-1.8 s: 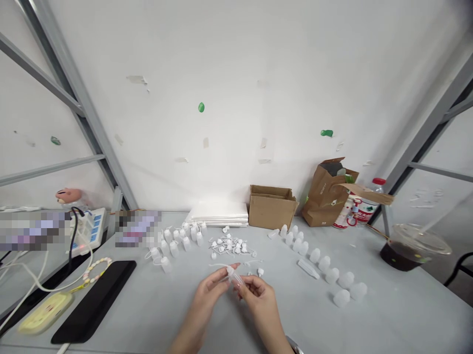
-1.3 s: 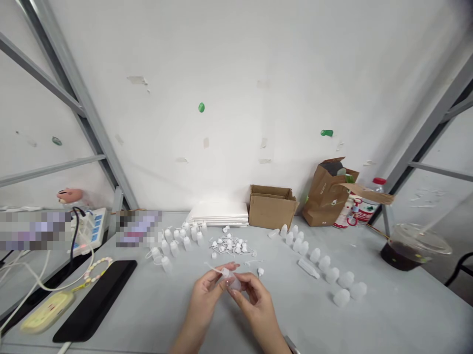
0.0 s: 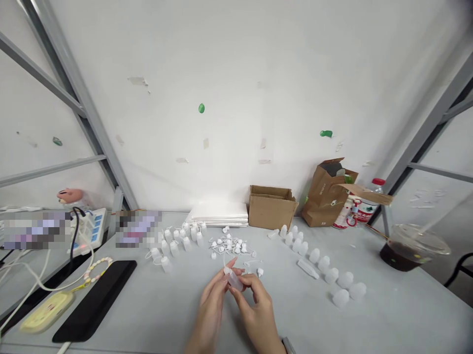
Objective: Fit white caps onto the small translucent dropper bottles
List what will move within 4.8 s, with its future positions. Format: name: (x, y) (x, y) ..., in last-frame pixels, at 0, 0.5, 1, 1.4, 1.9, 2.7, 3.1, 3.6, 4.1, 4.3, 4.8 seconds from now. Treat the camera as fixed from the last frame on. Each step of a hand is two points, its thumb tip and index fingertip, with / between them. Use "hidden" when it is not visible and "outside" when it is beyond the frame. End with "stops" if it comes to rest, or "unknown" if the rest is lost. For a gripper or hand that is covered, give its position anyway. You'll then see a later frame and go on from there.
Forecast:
translucent dropper bottle: (235, 280) (236, 278) (234, 279) (234, 278) (217, 270) (221, 272) (223, 275) (223, 275) (230, 284) (233, 284) (234, 288)
small white cap: (259, 271) (259, 271) (259, 271) (259, 271) (259, 272) (259, 272) (261, 272) (267, 274) (247, 274) (245, 277) (241, 284)
left hand: (226, 275)/(235, 262) (229, 278)/(237, 261) (223, 274)/(235, 260) (225, 276)/(234, 263) (224, 272)/(223, 257) (226, 275)/(225, 268) (228, 277)/(231, 270) (226, 277)/(230, 271) (231, 286)/(238, 279) (233, 289)/(241, 280) (235, 290)/(243, 284)
right hand: (235, 287)/(235, 287) (234, 284)/(234, 284) (234, 287)/(233, 286) (235, 285)/(233, 286) (252, 280)/(242, 270) (265, 275)/(256, 274) (266, 268)/(263, 272) (268, 275)/(265, 273) (247, 275)/(240, 266) (247, 278)/(244, 272) (244, 284)/(236, 280)

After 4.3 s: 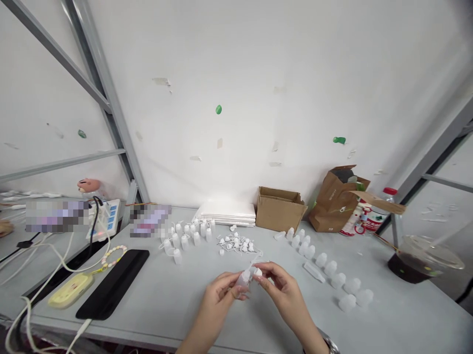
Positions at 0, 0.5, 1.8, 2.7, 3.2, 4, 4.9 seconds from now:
small white cap: (257, 272) (254, 279) (251, 276) (251, 272) (250, 271) (251, 276) (236, 258)
left hand: (244, 283)/(250, 276) (246, 285)/(252, 280) (237, 288)/(249, 271) (234, 282)/(248, 267) (236, 280)/(248, 266) (235, 285)/(251, 272) (234, 268)/(244, 263)
right hand: (257, 275)/(253, 269) (255, 280)/(247, 275) (256, 277)/(254, 286) (251, 279)/(251, 277) (251, 278)/(251, 273) (250, 277)/(257, 290) (243, 278)/(236, 291)

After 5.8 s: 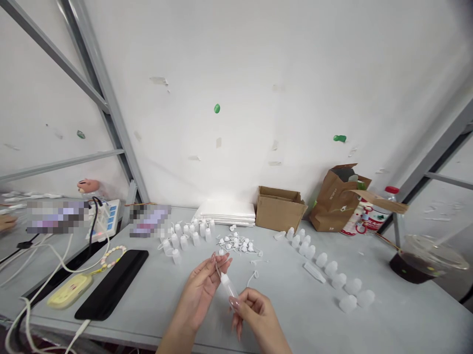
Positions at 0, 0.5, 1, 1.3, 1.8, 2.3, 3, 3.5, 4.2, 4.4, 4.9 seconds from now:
translucent dropper bottle: (228, 289) (229, 288) (229, 289) (229, 289) (229, 289) (228, 290) (228, 292) (228, 293) (228, 291) (224, 287) (196, 253)
small white cap: (224, 278) (224, 277) (225, 279) (225, 279) (224, 279) (224, 280) (225, 281) (224, 282) (224, 280) (223, 279) (195, 248)
left hand: (215, 259)/(220, 257) (218, 263)/(219, 258) (220, 263)/(220, 257) (220, 263)/(221, 258) (220, 264)/(220, 257) (220, 264)/(221, 259) (220, 266)/(222, 260) (220, 266)/(221, 262) (224, 266)/(228, 266) (223, 269)/(228, 266) (195, 276)/(199, 266)
right hand: (232, 295)/(236, 311) (231, 297)/(237, 311) (231, 297)/(238, 312) (230, 297)/(238, 312) (231, 298)/(238, 313) (230, 298)/(237, 315) (228, 300)/(236, 314) (229, 300)/(238, 315) (226, 299)/(230, 309) (222, 296)/(220, 287) (195, 256)/(197, 253)

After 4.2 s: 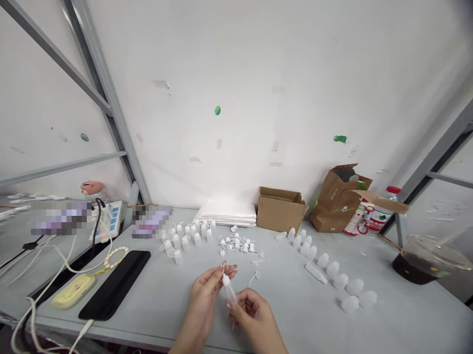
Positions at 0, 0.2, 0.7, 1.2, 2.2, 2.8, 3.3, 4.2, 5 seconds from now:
translucent dropper bottle: (229, 291) (226, 288) (197, 254) (192, 251) stops
small white cap: (225, 280) (224, 280) (196, 249) (191, 246) stops
translucent dropper bottle: (317, 273) (317, 273) (317, 273) (317, 273) hidden (253, 266) (247, 267) stops
thin plastic tether strap: (253, 277) (253, 277) (253, 277) hidden hidden (236, 254) (234, 265) (231, 263) (238, 258)
left hand: (225, 267)/(229, 267) (225, 270)/(229, 266) (197, 277)/(201, 267) (194, 280)/(197, 272) (251, 274)/(258, 280) (237, 262)/(239, 253) (237, 261)/(239, 258) (232, 262)/(239, 261) (237, 265)/(243, 258)
right hand: (228, 300)/(231, 309) (224, 297)/(222, 287) (197, 257)/(198, 254) (230, 262)/(226, 259) (303, 277)/(294, 279) (262, 259)/(258, 263) (258, 267)/(254, 268) (247, 279)/(248, 272) (246, 280)/(247, 275)

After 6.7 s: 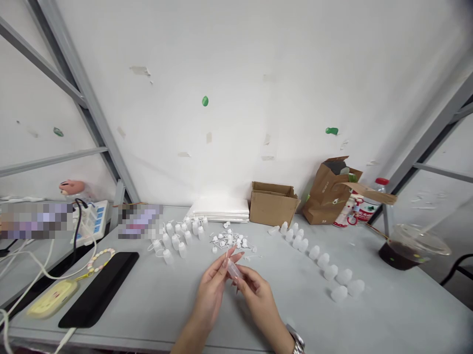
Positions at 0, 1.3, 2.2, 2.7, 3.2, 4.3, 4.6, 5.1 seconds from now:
left hand: (227, 261)/(234, 249) (230, 262)/(241, 260) (226, 265)/(238, 251) stops
right hand: (235, 276)/(230, 268) (236, 281)/(233, 276) (234, 279)/(233, 281) (234, 276)/(232, 277) (235, 276)/(233, 276) (234, 276)/(233, 277) stops

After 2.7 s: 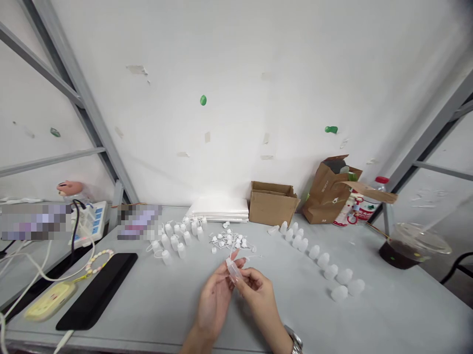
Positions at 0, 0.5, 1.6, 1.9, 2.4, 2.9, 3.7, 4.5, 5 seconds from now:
translucent dropper bottle: (234, 270) (234, 270) (235, 271) (235, 272) (235, 272) (235, 271) (231, 266) (220, 267) (226, 266)
thin plastic tether strap: (231, 255) (231, 255) hidden hidden hidden hidden (222, 254) (219, 254) (234, 253)
left hand: (226, 270)/(236, 251) (226, 266)/(237, 251) (226, 267)/(236, 250) (227, 267)/(236, 251) (227, 267)/(238, 252) (228, 268)/(236, 255) (237, 268)/(234, 255) (228, 268)/(226, 258) (225, 272)/(222, 258)
right hand: (233, 277)/(232, 278) (234, 277)/(233, 276) (234, 277)/(233, 278) (234, 276)/(233, 279) (235, 276)/(233, 281) (236, 276)/(234, 284) (241, 270)/(234, 289) (244, 245)/(241, 245) (242, 241)/(242, 242)

